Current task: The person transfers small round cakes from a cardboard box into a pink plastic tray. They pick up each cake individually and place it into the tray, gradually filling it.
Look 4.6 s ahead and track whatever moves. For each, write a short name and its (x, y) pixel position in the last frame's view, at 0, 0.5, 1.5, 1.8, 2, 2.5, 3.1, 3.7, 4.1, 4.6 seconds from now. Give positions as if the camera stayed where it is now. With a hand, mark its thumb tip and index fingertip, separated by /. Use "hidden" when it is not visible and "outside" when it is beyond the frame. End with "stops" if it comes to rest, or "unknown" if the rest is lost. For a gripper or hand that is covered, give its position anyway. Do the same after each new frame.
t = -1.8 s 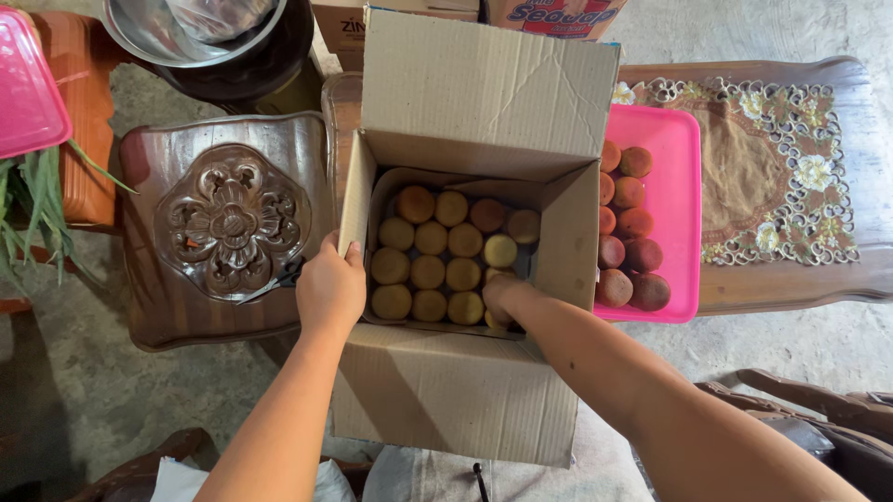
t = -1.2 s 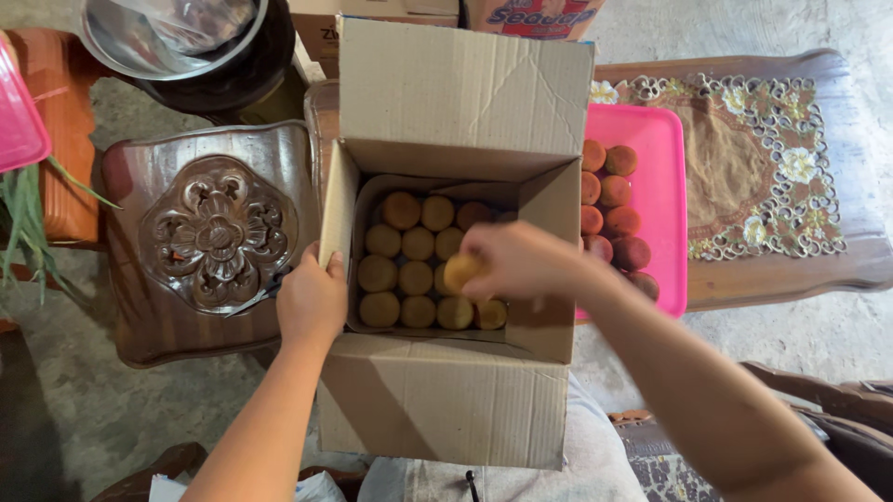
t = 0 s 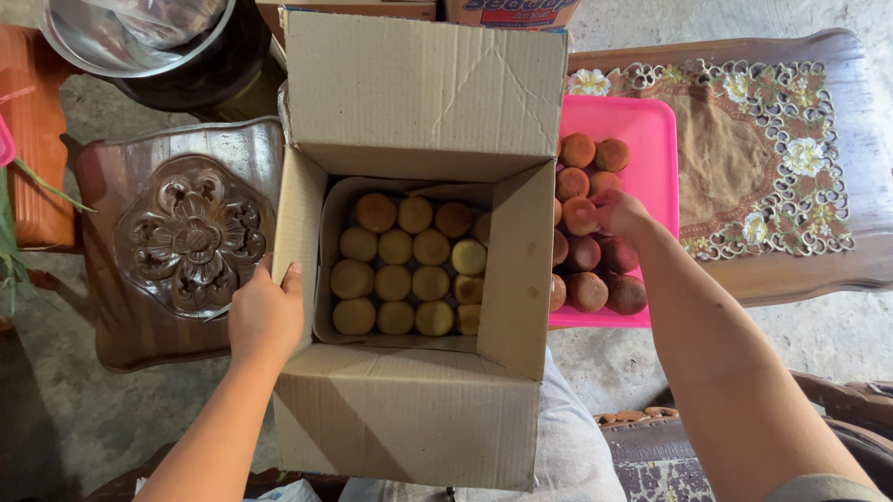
right hand: (579, 213)/(587, 205) (578, 213)/(586, 210) (517, 279)/(507, 253) (515, 281)/(512, 258) (482, 248)/(478, 233) (502, 209)/(495, 208) (439, 229)/(439, 231) (493, 308)/(502, 314) (477, 287)/(480, 285) (459, 288)/(475, 282)

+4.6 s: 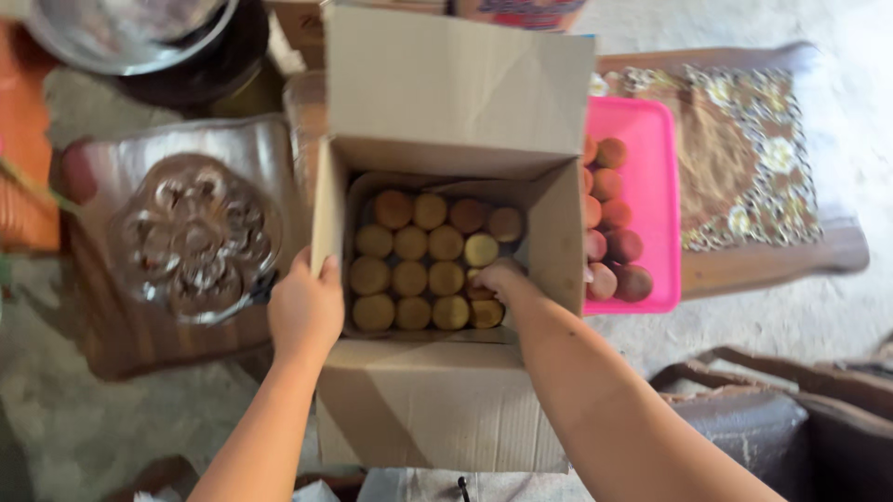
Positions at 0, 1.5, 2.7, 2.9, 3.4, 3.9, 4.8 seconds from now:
open cardboard box: (449, 251) (420, 244) (442, 247) (446, 244) (443, 243) (441, 250) (437, 253)
small round browned cake: (480, 283) (546, 190) (620, 214) (613, 217) (619, 213) stops
left hand: (331, 257)/(317, 248) (332, 259)/(298, 231) (587, 301)/(570, 249) (590, 300)/(569, 247) (590, 302)/(567, 246) (370, 226)/(317, 148) (330, 231)/(330, 169)
right hand: (470, 285)/(484, 280) (517, 238)/(517, 204) (627, 219)/(628, 206) (629, 226)/(629, 219) (628, 211)/(626, 205) (534, 216)/(524, 208) (481, 317)/(481, 313)

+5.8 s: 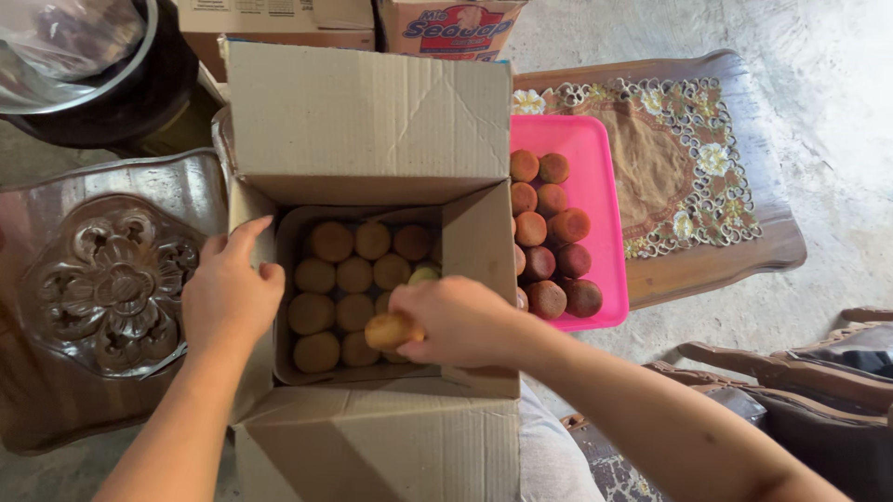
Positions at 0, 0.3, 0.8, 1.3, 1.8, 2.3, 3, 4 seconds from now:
open cardboard box: (371, 286) (375, 283) (377, 279) (391, 286) (403, 292) (406, 286) (397, 295) (397, 295)
small round golden cake: (392, 330) (558, 180) (546, 254) (541, 263) stops
left hand: (265, 267)/(262, 218) (265, 266)/(260, 218) (264, 264)/(261, 218) (282, 282)/(238, 209) (265, 325)/(251, 300) (263, 322)/(257, 306) (528, 416)/(495, 345) (332, 348)/(300, 309)
right hand: (406, 353)/(402, 314) (561, 205)/(567, 169) (551, 258)/(552, 252) (548, 261)/(549, 247) (486, 282)/(536, 225) (498, 275)/(525, 230) (533, 343)/(527, 310) (579, 298)/(583, 274)

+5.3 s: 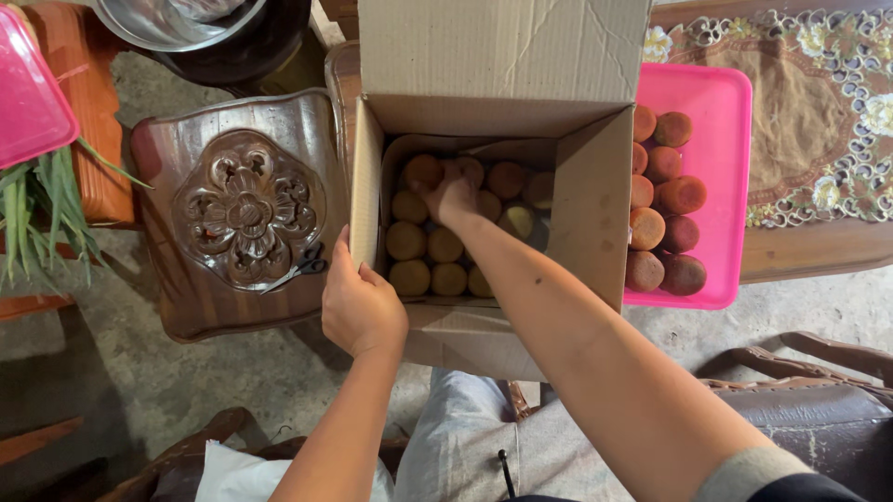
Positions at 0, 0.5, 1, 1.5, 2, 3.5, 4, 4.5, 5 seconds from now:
open cardboard box: (488, 212) (491, 214) (476, 214) (466, 212) (465, 214) (490, 218) (477, 223) (481, 218) (483, 218)
small round orange-brown cake: (423, 173) (422, 167) (505, 187) (712, 217) (684, 232) (691, 240) stops
right hand: (416, 183)/(448, 160) (403, 186)/(423, 164) (515, 192)/(513, 165) (731, 218)/(730, 201) (698, 240)/(688, 213) (541, 223)/(531, 211) (511, 228)/(508, 219) (511, 279)/(515, 252) (519, 282)/(521, 259)

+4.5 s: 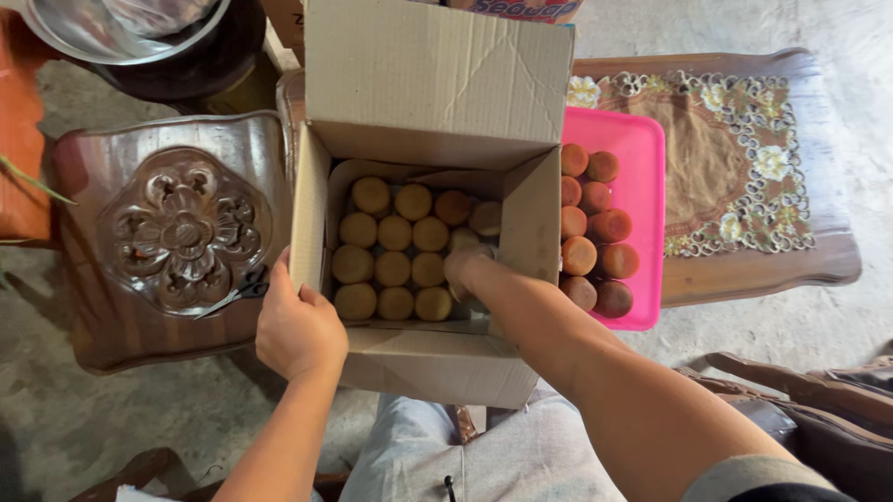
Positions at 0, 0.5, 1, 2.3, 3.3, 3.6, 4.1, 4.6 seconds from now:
small round yellow cake: hidden (467, 300) hidden (581, 156) hidden hidden (568, 163) (568, 163)
left hand: (305, 291)/(285, 250) (305, 291)/(284, 251) (306, 289)/(286, 251) (309, 294)/(285, 258) (321, 219)/(300, 197) (312, 222)/(289, 170) (290, 220)/(270, 182) (292, 221)/(273, 186)
right hand: (458, 300)/(462, 274) (465, 303)/(467, 281) (461, 295)/(458, 287) (575, 164)/(586, 142) (553, 145)/(561, 131) (506, 170)/(513, 159) (523, 254)/(526, 252) (478, 241)/(481, 231)

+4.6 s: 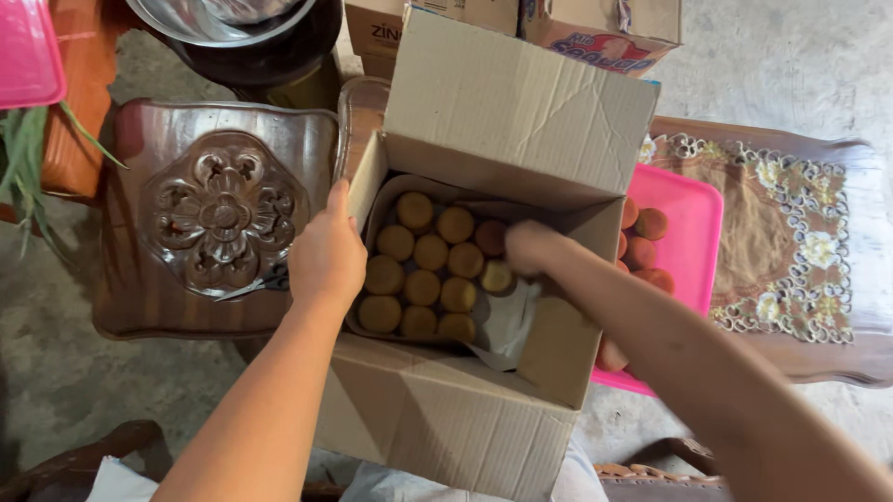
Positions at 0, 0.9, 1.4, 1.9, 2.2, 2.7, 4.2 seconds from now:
open cardboard box: (477, 268) (471, 266) (473, 265) (462, 266) (458, 261) (455, 263) (482, 273)
small round golden cake: (523, 243) (514, 225) (512, 223) (476, 228) (561, 205) (629, 254) (619, 247)
left hand: (352, 221)/(340, 184) (341, 215)/(328, 173) (340, 215)/(326, 175) (342, 214)/(329, 171) (341, 213)/(330, 169) (343, 215)/(327, 174) (360, 228)/(353, 183)
right hand: (518, 269)/(522, 260) (482, 238)/(493, 228) (479, 231)/(484, 223) (470, 228)/(487, 210) (591, 209)/(577, 186) (642, 251)/(639, 248) (510, 180)/(511, 177)

